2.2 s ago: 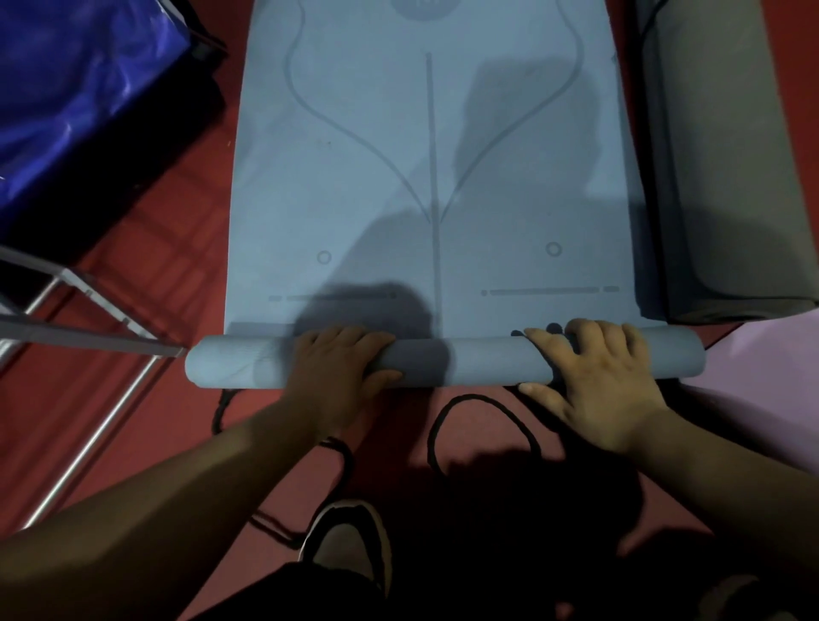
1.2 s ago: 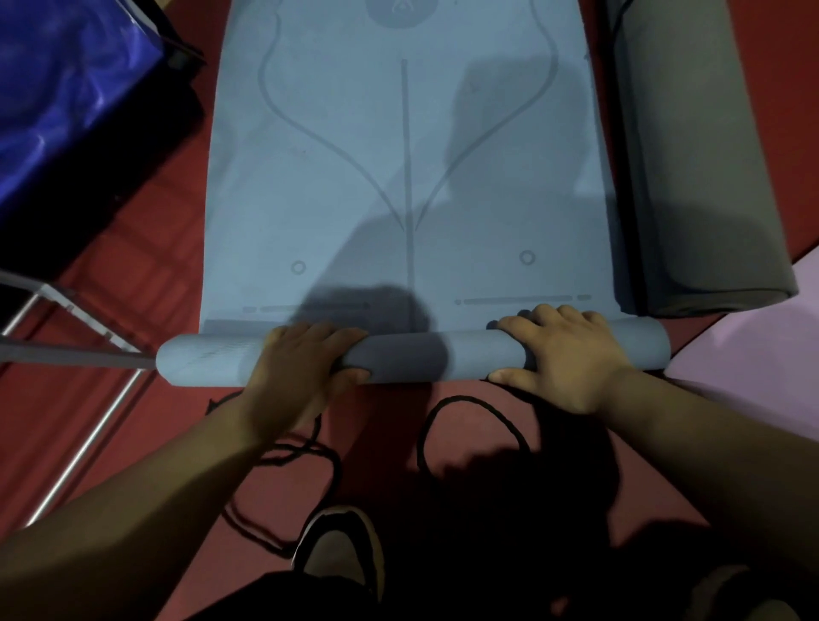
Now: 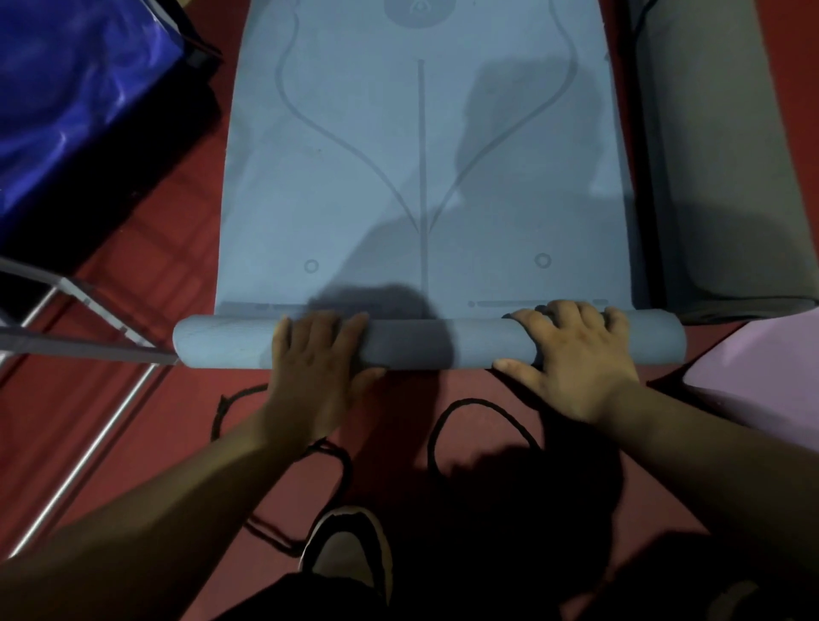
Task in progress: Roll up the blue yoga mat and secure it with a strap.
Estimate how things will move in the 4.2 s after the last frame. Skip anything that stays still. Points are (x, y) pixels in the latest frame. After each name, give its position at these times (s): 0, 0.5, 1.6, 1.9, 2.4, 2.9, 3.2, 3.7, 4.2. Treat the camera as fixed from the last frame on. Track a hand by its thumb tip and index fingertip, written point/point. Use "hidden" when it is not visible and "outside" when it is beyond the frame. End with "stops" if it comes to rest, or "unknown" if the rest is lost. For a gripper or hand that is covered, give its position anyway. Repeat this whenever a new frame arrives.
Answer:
blue yoga mat: (425, 210) (425, 201) (424, 185) (424, 182) (423, 176) (423, 171) (423, 169) (421, 159) (419, 154)
left hand: (378, 365)/(356, 317) (374, 344)/(359, 303) (373, 330)/(364, 292) (374, 322)/(368, 284) (378, 312)/(366, 275) (379, 314)/(366, 271) (376, 302)/(368, 262) (375, 292)/(367, 252) (376, 293)/(365, 249)
right hand: (500, 357)/(516, 318) (501, 346)/(521, 310) (496, 325)/(507, 287) (491, 328)/(507, 290) (490, 312)/(504, 274) (485, 298)/(500, 262) (478, 305)/(500, 267) (477, 296)/(495, 255) (479, 278)/(490, 239)

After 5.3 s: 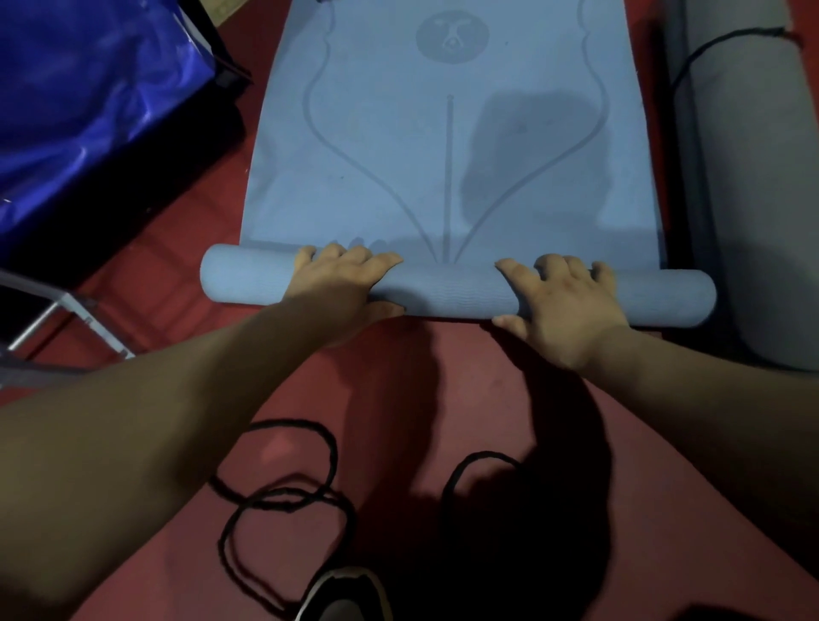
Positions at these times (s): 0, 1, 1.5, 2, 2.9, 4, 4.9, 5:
blue yoga mat: (453, 181) (441, 300) (438, 294) (438, 280) (437, 270) (438, 259) (432, 247) (432, 246)
left hand: (400, 307)/(393, 257) (399, 510)/(386, 440) (397, 494)/(380, 430) (395, 482)/(390, 412) (392, 466)/(384, 394) (387, 435)/(384, 371) (379, 414)/(376, 354) (380, 418)/(379, 350)
right hand: (494, 317)/(505, 263) (517, 506)/(499, 427) (504, 493)/(498, 423) (503, 488)/(515, 418) (508, 455)/(519, 396) (507, 439)/(523, 381) (508, 419)/(518, 355) (507, 414)/(517, 355)

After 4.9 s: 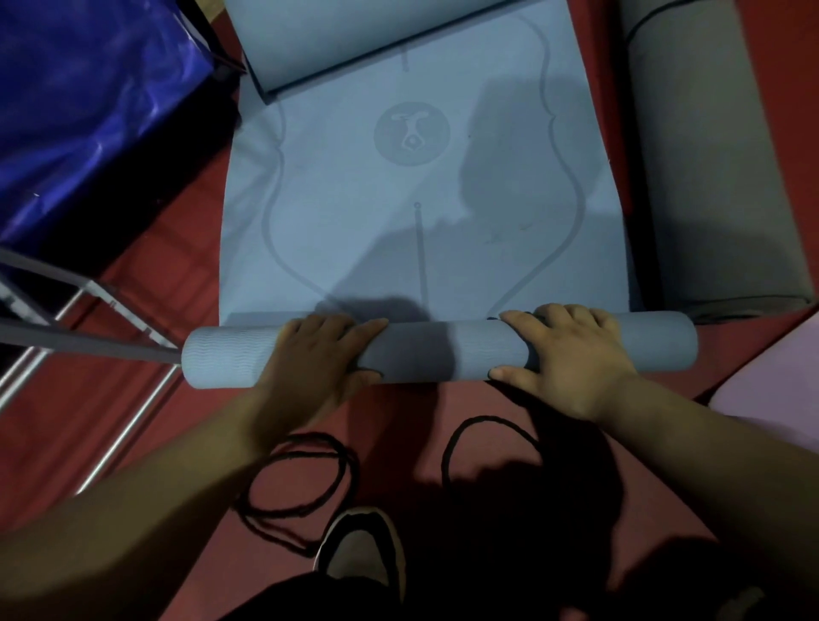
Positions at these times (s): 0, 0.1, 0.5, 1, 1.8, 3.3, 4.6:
blue yoga mat: (421, 216) (421, 216) (421, 209) (422, 206) (423, 203) (419, 178) (422, 163)
left hand: (380, 368)/(376, 318) (382, 373)/(378, 315) (390, 360)/(383, 312) (408, 358)/(401, 307) (405, 360)/(399, 306) (405, 346)/(396, 287) (391, 315)/(378, 275)
right hand: (495, 365)/(504, 313) (494, 362)/(503, 313) (500, 362)/(507, 305) (496, 351)/(499, 300) (491, 375)/(499, 312) (489, 338)/(505, 286) (501, 304)/(500, 264)

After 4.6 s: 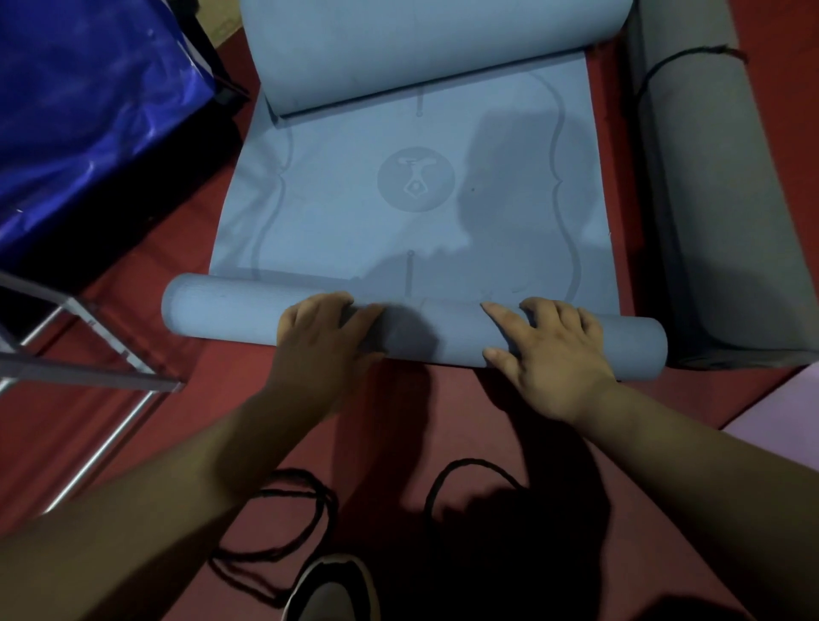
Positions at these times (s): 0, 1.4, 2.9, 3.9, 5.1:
blue yoga mat: (417, 200) (421, 184) (424, 161) (437, 210) (424, 309)
left hand: (379, 351)/(368, 308) (369, 336)/(365, 289) (397, 295)/(384, 220) (408, 370)/(393, 303) (393, 519)/(386, 430)
right hand: (492, 346)/(493, 303) (491, 332)/(493, 286) (463, 305)/(494, 242) (492, 375)/(512, 308) (490, 516)/(511, 449)

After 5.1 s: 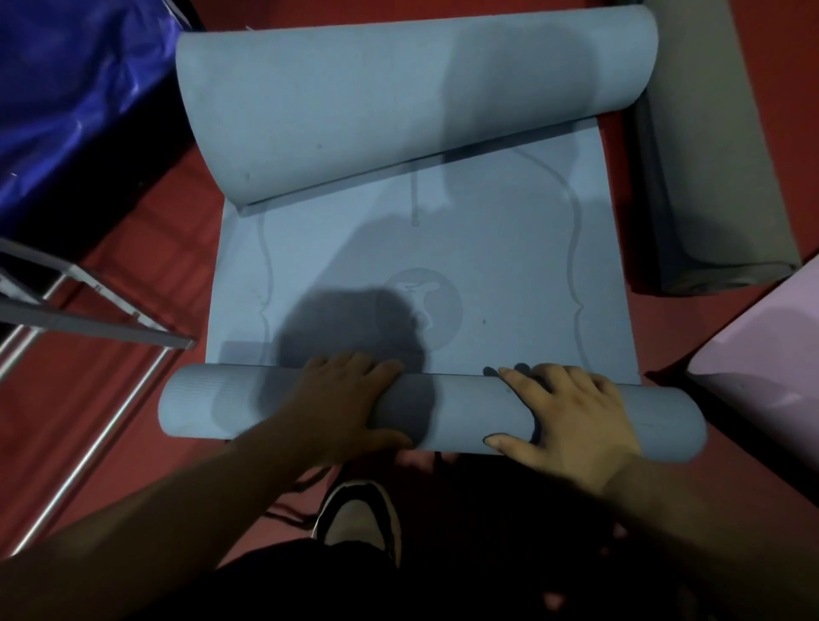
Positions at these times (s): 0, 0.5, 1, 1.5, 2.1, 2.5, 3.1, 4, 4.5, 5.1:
blue yoga mat: (424, 250) (425, 243) (428, 234) (427, 228) (427, 222) (428, 218) (428, 210) (429, 205) (428, 200) (426, 196)
left hand: (408, 438)/(394, 367) (408, 419)/(393, 356) (406, 395)/(390, 336) (403, 383)/(388, 332) (398, 384)/(381, 335) (397, 373)/(378, 322) (387, 362)/(370, 321) (378, 359)/(369, 323) (375, 346)/(366, 307) (373, 339)/(364, 297)
right hand: (495, 428)/(510, 375) (494, 408)/(507, 357) (487, 393)/(509, 357) (481, 383)/(499, 341) (476, 380)/(494, 329) (484, 383)/(494, 343) (484, 376)/(496, 333) (485, 359)/(497, 323) (488, 347)/(499, 311) (489, 338)/(499, 302)

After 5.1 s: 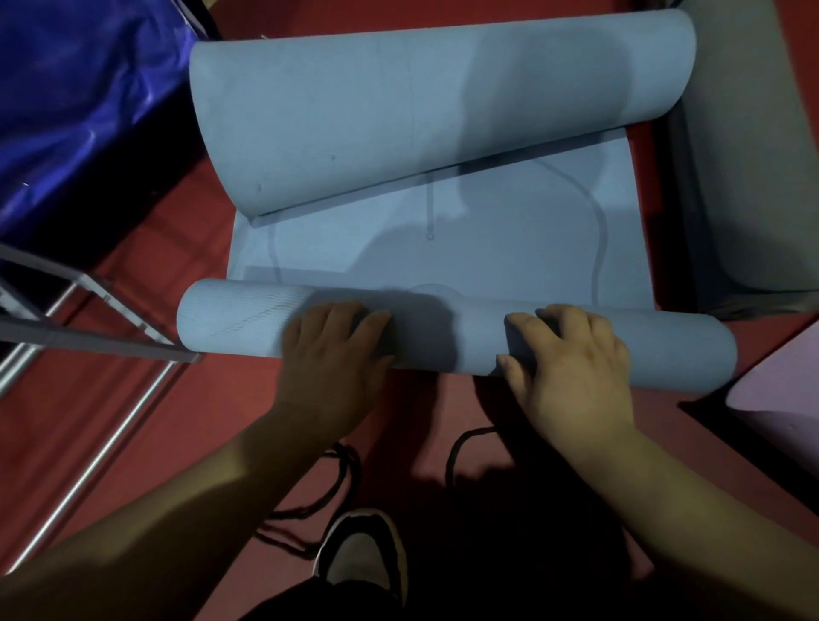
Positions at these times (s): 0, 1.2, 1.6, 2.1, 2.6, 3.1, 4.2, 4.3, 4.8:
blue yoga mat: (443, 211) (444, 203) (446, 201) (447, 199) (449, 191) (451, 186) (451, 178) (451, 176) (452, 170)
left hand: (383, 360)/(375, 315) (387, 347)/(375, 299) (385, 341)/(376, 292) (393, 343)/(379, 289) (394, 310)/(383, 259) (395, 309)/(383, 261) (404, 302)/(390, 246) (406, 296)/(392, 240) (415, 281)/(397, 221)
right hand: (507, 363)/(519, 325) (506, 352)/(518, 313) (508, 349)/(524, 303) (505, 339)/(521, 292) (503, 324)/(521, 275) (500, 320)/(523, 268) (497, 290)/(519, 237) (497, 285)/(519, 232) (494, 275)/(515, 220)

